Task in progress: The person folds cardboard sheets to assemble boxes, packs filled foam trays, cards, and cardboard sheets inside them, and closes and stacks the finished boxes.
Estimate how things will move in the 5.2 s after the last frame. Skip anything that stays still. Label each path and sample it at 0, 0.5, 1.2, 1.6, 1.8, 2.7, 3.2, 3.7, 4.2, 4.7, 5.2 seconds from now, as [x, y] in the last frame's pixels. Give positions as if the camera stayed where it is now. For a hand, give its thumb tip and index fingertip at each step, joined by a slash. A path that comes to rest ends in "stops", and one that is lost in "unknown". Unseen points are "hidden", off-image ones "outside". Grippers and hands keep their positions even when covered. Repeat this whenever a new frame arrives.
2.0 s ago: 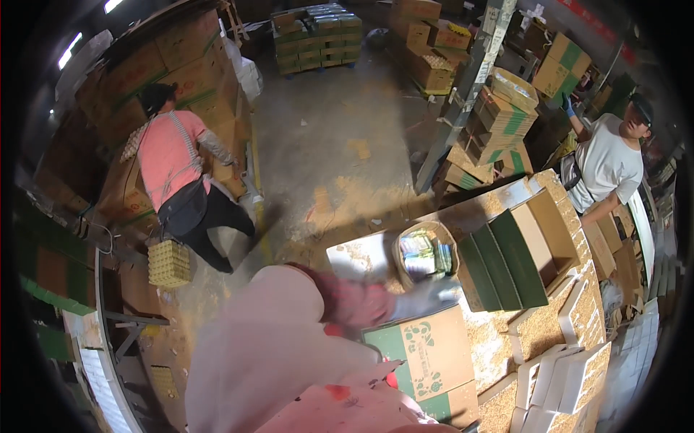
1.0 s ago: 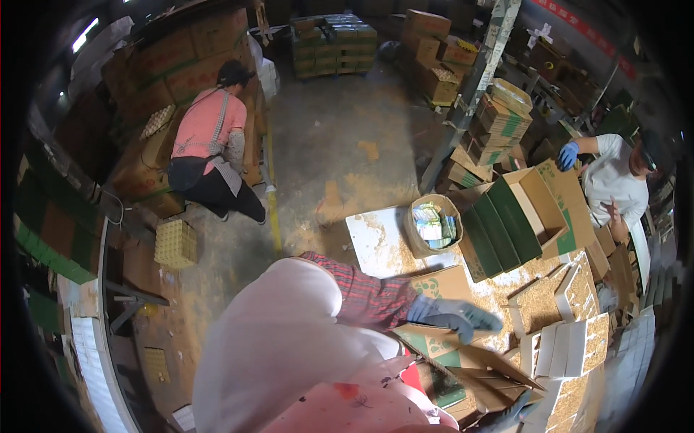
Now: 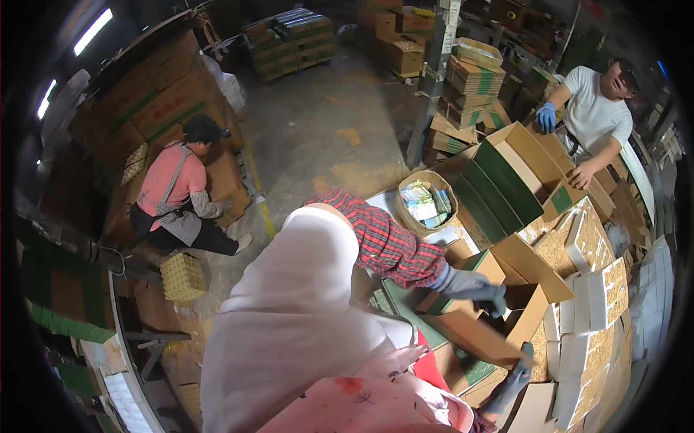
green and brown cardboard box: [488, 309] [499, 317] [465, 325] [461, 327] [463, 328] [492, 286] [478, 342] [478, 342] [478, 342] [478, 342] [470, 336]
filled white foam tray: [605, 294] [605, 294] [605, 294] [606, 297] [598, 307] [480, 342] [466, 342] [464, 340] [464, 340] hidden hidden
plain cardboard sheet: hidden hidden [531, 425] [531, 425] [531, 425] [531, 425] [525, 412] [516, 401] [511, 402] [476, 351] [465, 336]
left hand: [496, 298]/[498, 309] [504, 244]/[515, 253] [460, 282]/[466, 259] [451, 281]/[458, 260] [453, 288]/[456, 267] [467, 298]/[486, 274] [431, 336]/[471, 323] [430, 353]/[467, 345] [464, 333]/[482, 321] [453, 366]/[479, 365] [455, 299]/[457, 282]
right hand: [521, 359]/[527, 348] [545, 387]/[548, 362] [574, 374]/[562, 369] [603, 315]/[594, 307] [589, 337]/[583, 330] [515, 360]/[516, 354] [533, 397]/[542, 410] [504, 432]/[502, 430] [504, 432]/[500, 431] [484, 397]/[489, 396] [469, 360]/[479, 356]

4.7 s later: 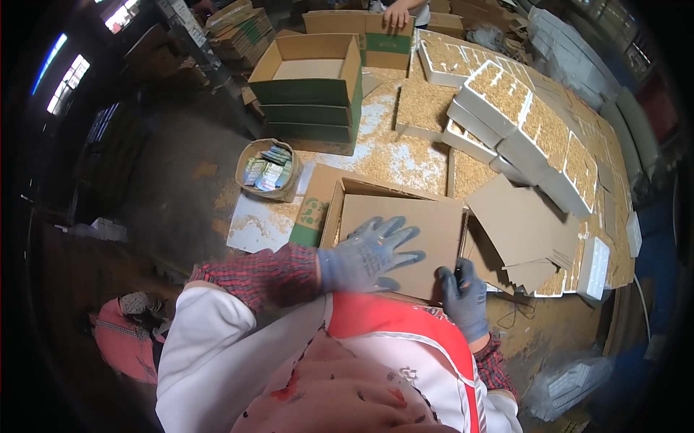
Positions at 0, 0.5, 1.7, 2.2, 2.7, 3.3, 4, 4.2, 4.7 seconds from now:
green and brown cardboard box: [396, 240] [393, 231] [301, 45] stops
green and brown cardboard box: [314, 208] [314, 208] [314, 208] [387, 236] [431, 223] [381, 210] [406, 208] [402, 239] [406, 238]
plain cardboard sheet: [401, 244] [388, 235] [304, 34] stops
left hand: [392, 275]/[414, 253] [344, 218]/[336, 203] [262, 75]/[253, 74] [327, 222]/[321, 218] [343, 224]/[378, 233] [430, 232]/[442, 204] [362, 181]/[368, 169] [360, 194]/[370, 188] [364, 216]/[349, 192]
right hand: [456, 272]/[462, 265] [423, 244]/[432, 231] [383, 147]/[397, 141] [449, 236]/[463, 234] [464, 160]/[492, 151] [439, 244]/[443, 207] [524, 233]/[503, 204] [449, 193]/[445, 197] [593, 199]/[583, 203]

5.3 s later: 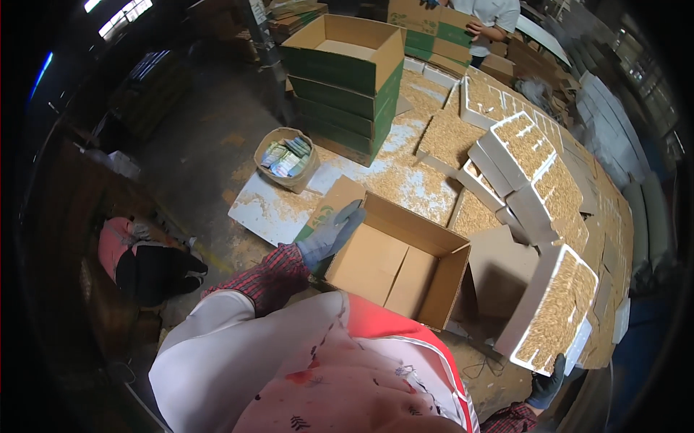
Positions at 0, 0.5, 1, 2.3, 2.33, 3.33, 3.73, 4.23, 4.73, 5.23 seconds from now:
green and brown cardboard box: [399, 262] [396, 212] [404, 261] [403, 272] stops
filled white foam tray: [551, 311] [415, 289] [397, 271] stops
plain cardboard sheet: [501, 271] [501, 271] [501, 271] [537, 229] [535, 232] [510, 280] [495, 264] [499, 276] [509, 276] [496, 272]
colorful printed card: hidden hidden hidden hidden hidden [315, 144] [405, 305] [405, 305] [405, 305] [414, 307]
colorful printed card: hidden hidden hidden hidden hidden hidden [412, 255] [305, 140] [417, 240] [390, 252]
left hand: [358, 219]/[361, 206] [365, 226]/[373, 208] [379, 220]/[394, 180] [344, 159]/[343, 152] [320, 154]/[315, 149] [311, 153]/[306, 146] [389, 262]/[394, 250] [297, 152]/[298, 141] [394, 243]/[414, 235] [396, 291]/[405, 289]
right hand: [560, 357]/[559, 343] [471, 265]/[464, 253] [426, 268]/[431, 259] [559, 267]/[565, 254] [557, 268]/[562, 255] [545, 314]/[558, 299] [540, 304]/[553, 290] [537, 308]/[550, 296] [541, 321]/[554, 311] [534, 311]/[552, 306]

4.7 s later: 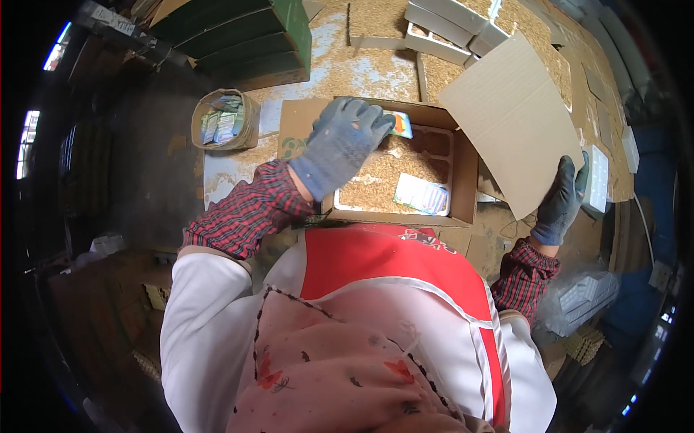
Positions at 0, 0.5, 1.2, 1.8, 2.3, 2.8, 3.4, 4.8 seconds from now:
green and brown cardboard box: [401, 165] [401, 165] [401, 165] outside outside outside stops
green and brown cardboard box: [301, 130] [301, 130] [301, 130] [301, 130] [301, 130] [366, 157] [373, 144] [388, 152]
plain cardboard sheet: [514, 121] [499, 122] [393, 166] [436, 7] outside hidden hidden hidden
colorful printed card: [395, 124] [373, 153] hidden hidden hidden hidden hidden hidden
left hand: [371, 141]/[388, 120] [403, 190]/[411, 182] [306, 144]/[307, 126] [197, 47]/[190, 27] [196, 41]/[192, 38] [294, 136]/[275, 126] [329, 169]/[348, 149] [293, 112]/[314, 118]
right hand: [570, 161]/[578, 146] [559, 152]/[573, 141] [484, 151]/[490, 133] [494, 40]/[475, 26] outside [457, 151]/[474, 151] [453, 75]/[473, 62] [478, 120]/[465, 98]

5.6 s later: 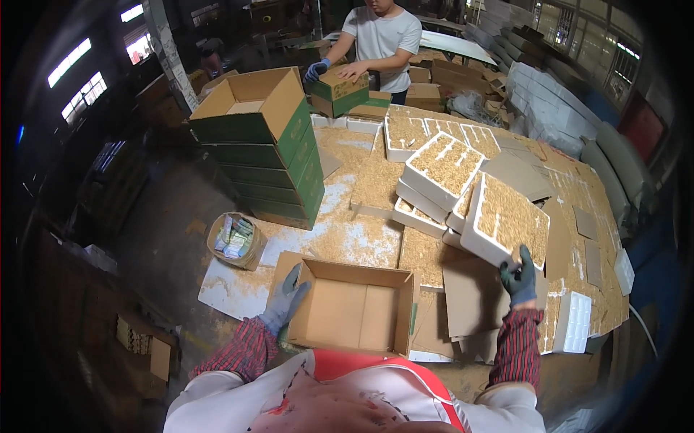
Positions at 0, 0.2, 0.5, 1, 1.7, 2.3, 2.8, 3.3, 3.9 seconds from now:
green and brown cardboard box: [352, 309] [354, 302] [323, 299] [363, 313] [363, 313] [363, 313] [363, 313] [364, 301] [254, 76]
filled white foam tray: [505, 223] [493, 262] [390, 316] [373, 314] [365, 317] [365, 317] hidden hidden hidden
plain cardboard sheet: [472, 298] [472, 298] [472, 298] [472, 298] [483, 296] [494, 258] [362, 315] [359, 303] [255, 65]
colorful printed card: hidden hidden hidden hidden [228, 236] [352, 309] hidden hidden hidden
left hand: [308, 283]/[302, 266] [308, 273]/[304, 262] [313, 273]/[312, 262] [303, 252]/[303, 242] [224, 228]/[217, 226] [319, 307]/[330, 293] [338, 334]/[350, 316] [329, 293]/[323, 274] [229, 127]/[233, 125]
right hand: [523, 250]/[515, 251] [516, 308]/[526, 291] [455, 290]/[447, 277] [419, 293]/[423, 283] [487, 315]/[521, 311] [518, 302]/[521, 298] [396, 344]/[396, 338] [403, 303]/[412, 285] [305, 69]/[302, 72]

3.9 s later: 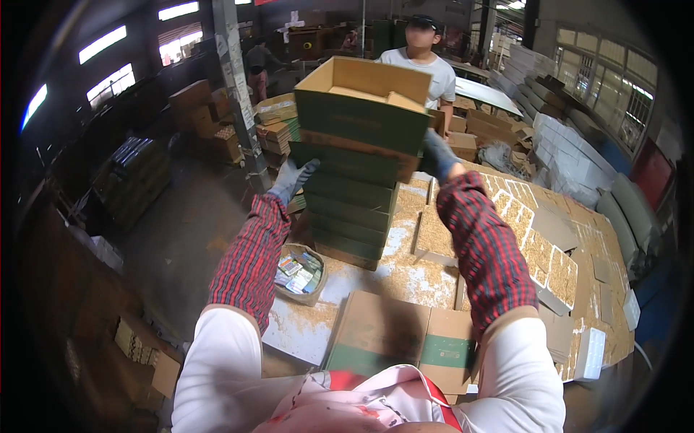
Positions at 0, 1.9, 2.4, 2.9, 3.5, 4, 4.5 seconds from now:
green and brown cardboard box: [403, 344] [420, 350] [441, 352] [434, 344] [421, 333] [420, 353] [428, 347]
filled white foam tray: [512, 216] [512, 216] [512, 216] [512, 216] [512, 216] [512, 216] [510, 242]
left hand: [305, 152]/[308, 151] [352, 338]/[362, 324] [396, 380]/[413, 356] [433, 347]/[443, 328] [356, 362]/[386, 343] [377, 334]/[372, 318] [387, 323]/[384, 308]
right hand: [419, 116]/[406, 116] [502, 309]/[514, 298] [478, 319]/[502, 311] [462, 366]/[459, 352] [482, 345]/[476, 333] [484, 286]/[474, 285] [522, 269]/[519, 268]

